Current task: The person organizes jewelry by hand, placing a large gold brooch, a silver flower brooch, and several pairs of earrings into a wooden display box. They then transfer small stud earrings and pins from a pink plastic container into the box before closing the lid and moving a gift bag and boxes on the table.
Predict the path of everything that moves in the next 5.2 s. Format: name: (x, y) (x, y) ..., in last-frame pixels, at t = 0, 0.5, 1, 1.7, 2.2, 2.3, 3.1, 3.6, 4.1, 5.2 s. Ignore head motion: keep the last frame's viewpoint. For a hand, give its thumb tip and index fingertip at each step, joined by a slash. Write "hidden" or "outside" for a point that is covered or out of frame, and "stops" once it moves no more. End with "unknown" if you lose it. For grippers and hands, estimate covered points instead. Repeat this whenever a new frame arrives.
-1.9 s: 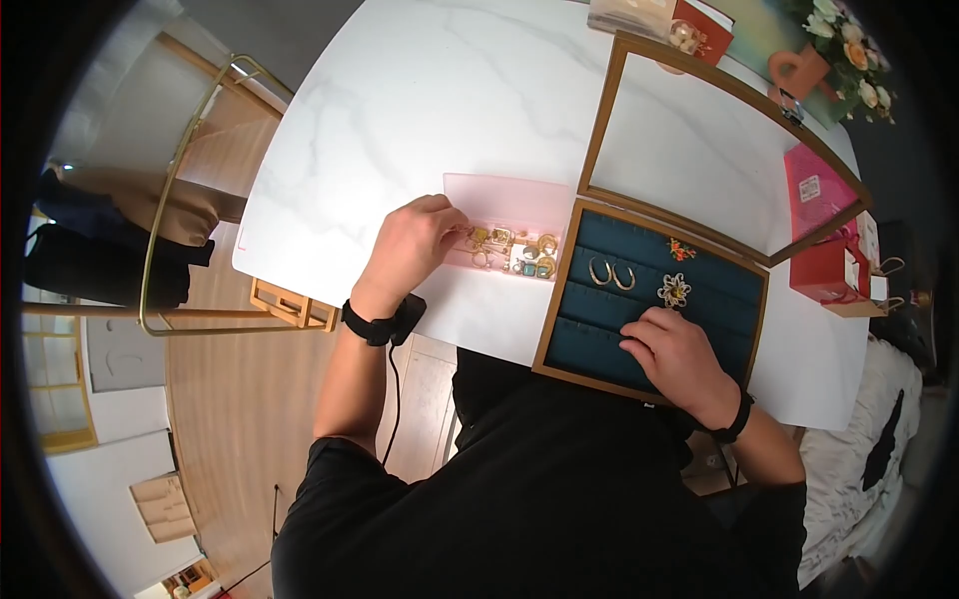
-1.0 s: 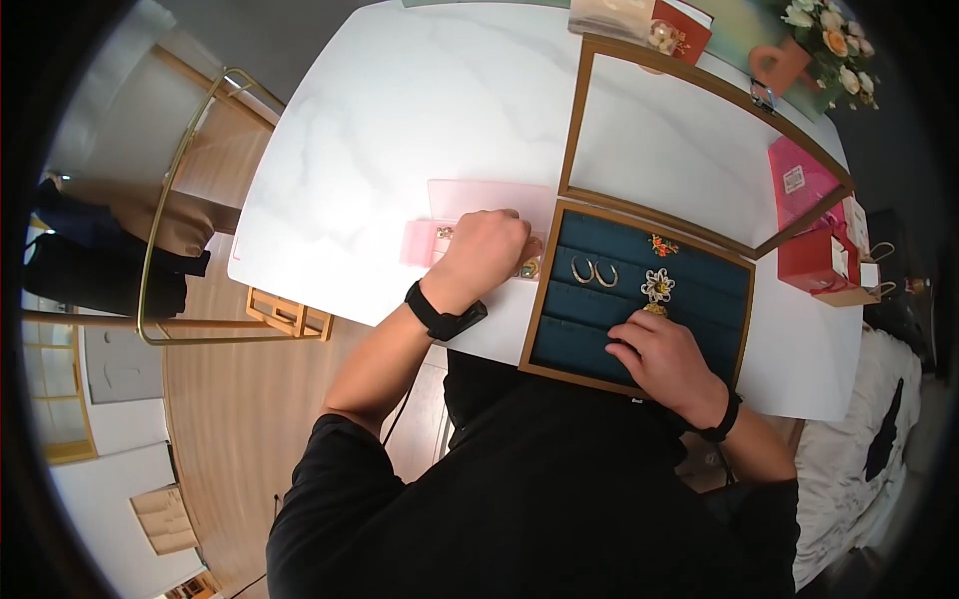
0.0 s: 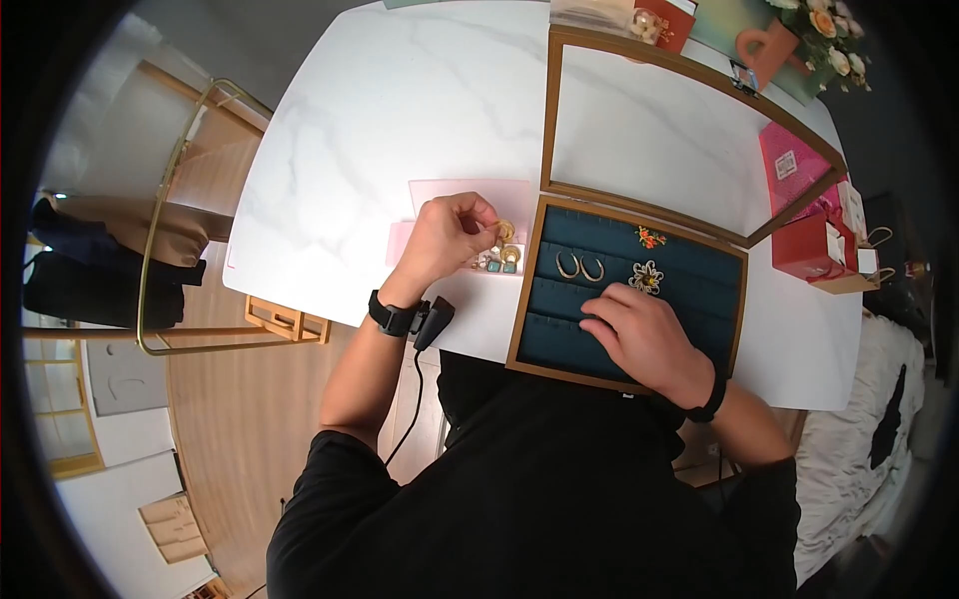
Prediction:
gold crescent hoop earring: (505, 229) (548, 248) (704, 267) (725, 294) (716, 308) (720, 306) (746, 294) (727, 286) (723, 283) hidden
gold crescent hoop earring: (511, 253) hidden hidden hidden (535, 275) (561, 311) (556, 320) stops
left hand: (495, 232)/(491, 226) (535, 249)/(538, 242) (512, 253)/(516, 239) (505, 256)/(513, 247) (530, 281)/(530, 267) (550, 313)/(553, 300) (549, 325)/(552, 313) stops
right hand: (587, 326)/(591, 312) (547, 261)/(551, 255) (705, 275)/(699, 268) (728, 302)/(729, 281) (711, 312)/(722, 306) (708, 314)/(720, 309) (749, 298)/(751, 292) (733, 290)/(731, 278) (729, 288)/(725, 275) (725, 294)/(725, 284)

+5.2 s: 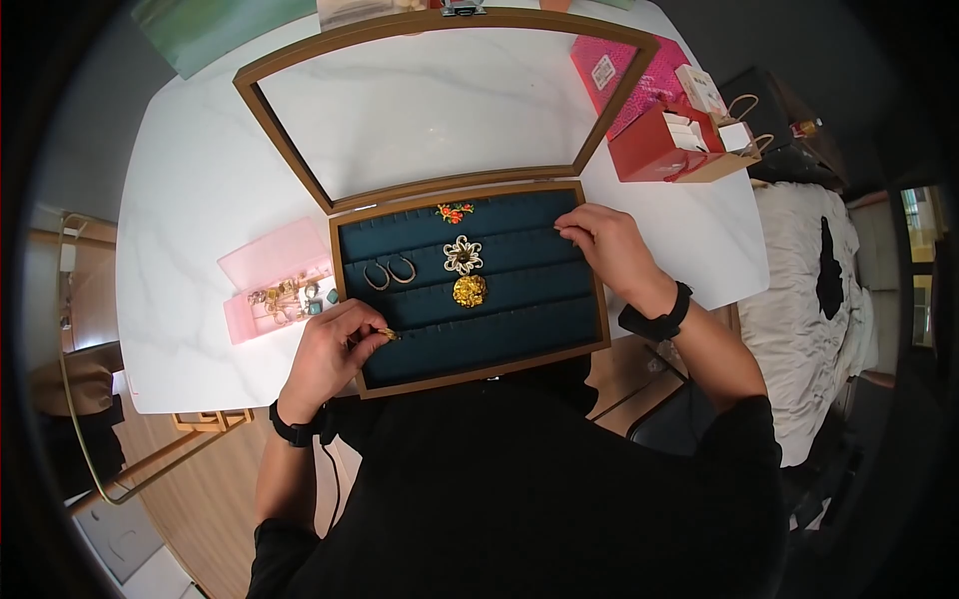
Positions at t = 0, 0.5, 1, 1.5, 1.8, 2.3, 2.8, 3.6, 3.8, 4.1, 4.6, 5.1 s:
gold crescent hoop earring: (390, 334) (388, 333) (389, 334) (391, 334) (390, 334) (388, 335) (474, 275) (536, 220) (537, 219) (532, 227) (531, 230) (524, 224)
right hand: (564, 234)/(560, 224) (561, 255)/(555, 244) (573, 243)/(568, 231) (559, 247)/(558, 238) (559, 248)/(559, 240) (563, 243)/(561, 233) (573, 237)/(572, 227) (589, 259)/(590, 251) (586, 260)/(588, 252) (586, 260)/(587, 253) (584, 260)/(586, 253) (578, 267)/(581, 258)

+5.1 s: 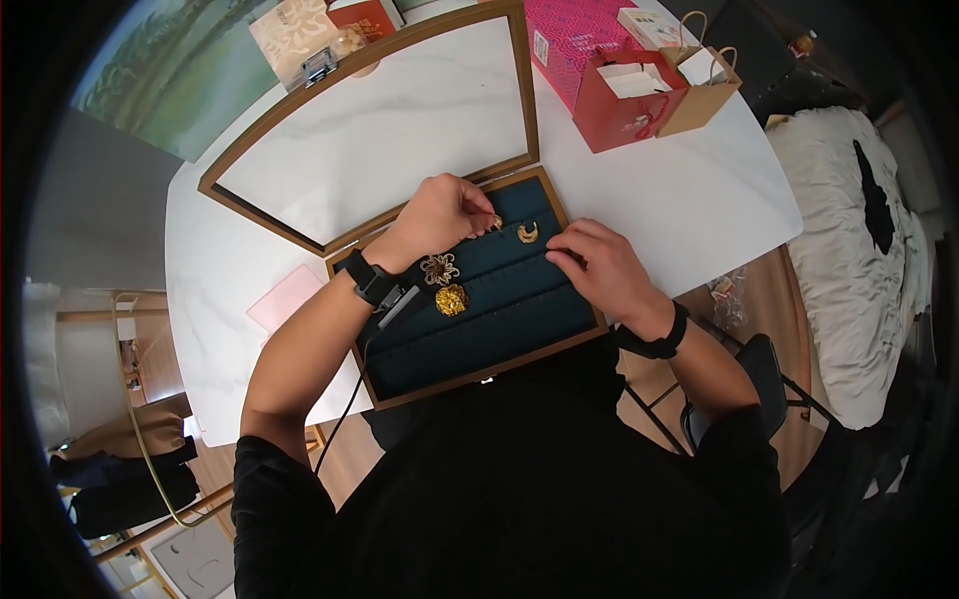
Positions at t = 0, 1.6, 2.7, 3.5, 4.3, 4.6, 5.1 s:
gold crescent hoop earring: (494, 225) (503, 248) (495, 225) hidden (503, 242) stops
left hand: (485, 222)/(487, 218) (491, 261)/(502, 238) (491, 221)/(488, 219) (502, 251)/(499, 243) (433, 256)/(428, 240) (335, 320)/(324, 315) (369, 360)/(357, 352)

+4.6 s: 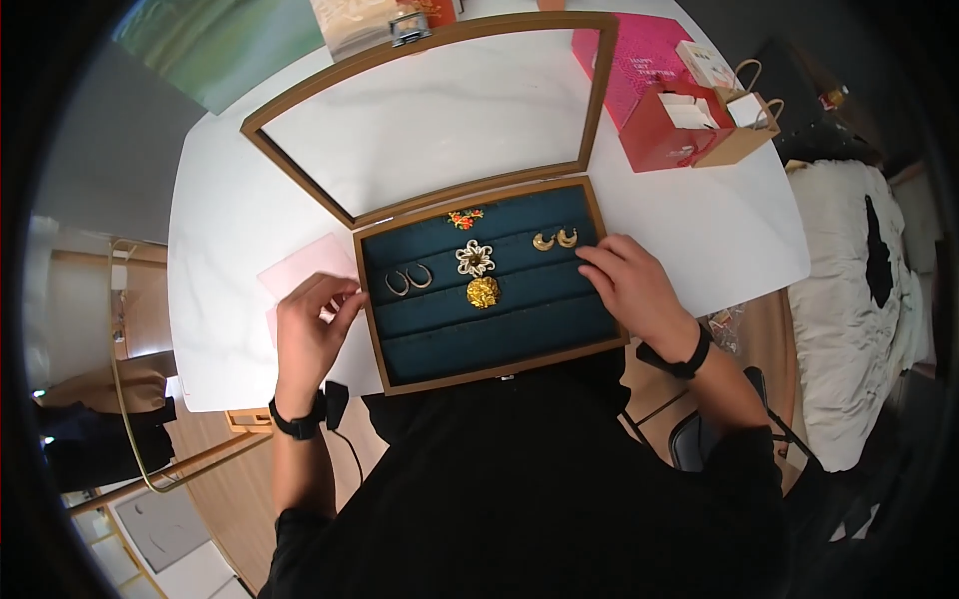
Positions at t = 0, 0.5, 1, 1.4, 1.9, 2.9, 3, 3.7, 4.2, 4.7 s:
left hand: (362, 295)/(351, 289) (388, 342)/(377, 332) (387, 329)/(378, 322) (383, 328)/(376, 322) (387, 351)/(378, 344) (309, 306)/(306, 295) (315, 302)/(313, 292) (312, 300)/(312, 291) (285, 295)/(285, 283) (286, 300)/(288, 286)
right hand: (586, 272)/(583, 256) (541, 311)/(539, 296) (543, 248)/(543, 227) (545, 248)/(544, 229) (547, 247)/(544, 225) (546, 267)/(541, 251) (546, 278)/(541, 259) (520, 308)/(522, 291) (511, 312)/(510, 293) (471, 327)/(464, 309)

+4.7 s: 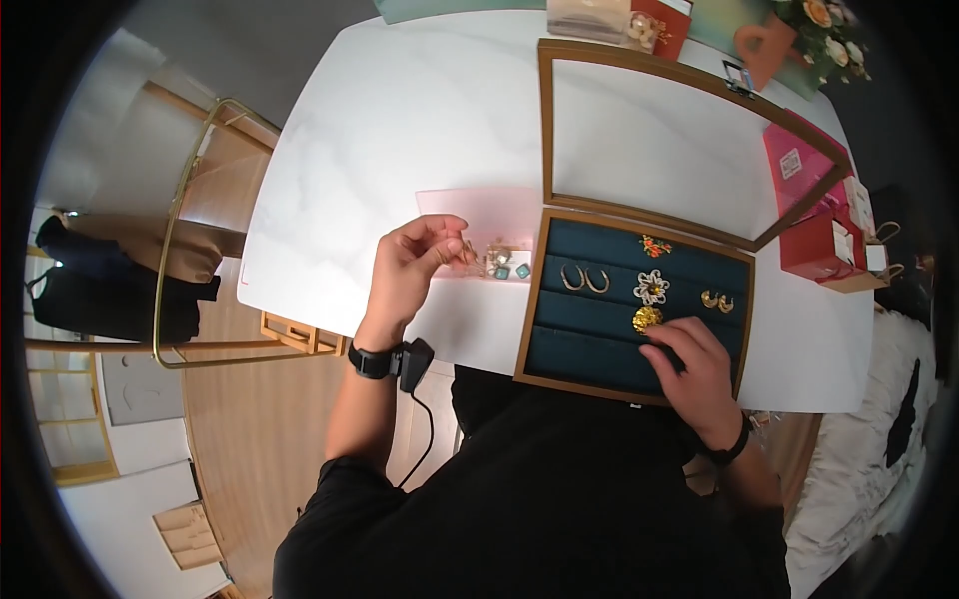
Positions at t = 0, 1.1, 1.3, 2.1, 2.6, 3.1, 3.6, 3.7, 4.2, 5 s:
square gold earring: (466, 252) (599, 358) (604, 350) (623, 321) (622, 321) (623, 320) (613, 318) (614, 323) (606, 330) (609, 330)
left hand: (458, 241)/(465, 228) (589, 358)/(596, 341) (589, 347)/(593, 341) (551, 301)/(587, 299) (518, 296)/(548, 262) (479, 250)/(494, 237) (606, 335)/(616, 301) (604, 330)/(612, 306) (593, 331)/(604, 315) (597, 323)/(607, 316)
right hand: (645, 350)/(651, 333) (607, 369)/(604, 361) (607, 359)/(603, 352) (629, 332)/(614, 332) (628, 332)/(610, 331) (635, 322)/(611, 323) (623, 329)/(609, 324) (621, 332)/(613, 329) (622, 333)/(609, 330) (620, 333)/(608, 322)

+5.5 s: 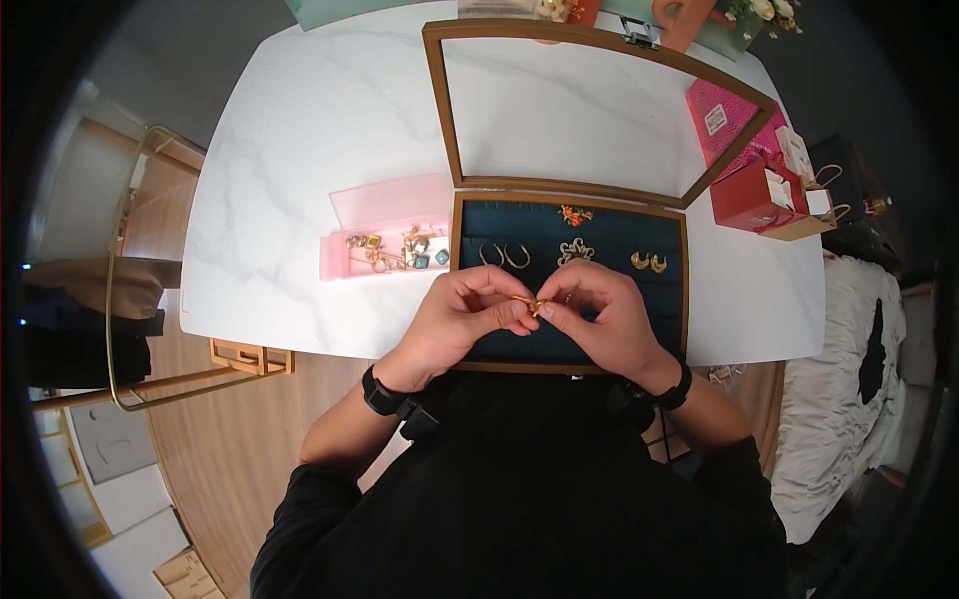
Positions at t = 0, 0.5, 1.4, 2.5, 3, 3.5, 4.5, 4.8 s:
square gold earring: (530, 305) (540, 310) (543, 297) (550, 297) (539, 310) (530, 305) stops
left hand: (520, 306)/(527, 300) (530, 311)/(539, 305) (537, 314)/(541, 288) (541, 320)/(541, 305) (538, 333)/(545, 295) (537, 322)/(539, 299) (524, 303)/(534, 288) (516, 300)/(528, 284)
right hand: (541, 309)/(541, 300) (556, 309)/(553, 302) (555, 290)/(555, 292) (560, 288)/(555, 289) (555, 298)/(550, 300) (553, 301)/(546, 300) (544, 292)/(543, 288) (540, 292)/(535, 287)

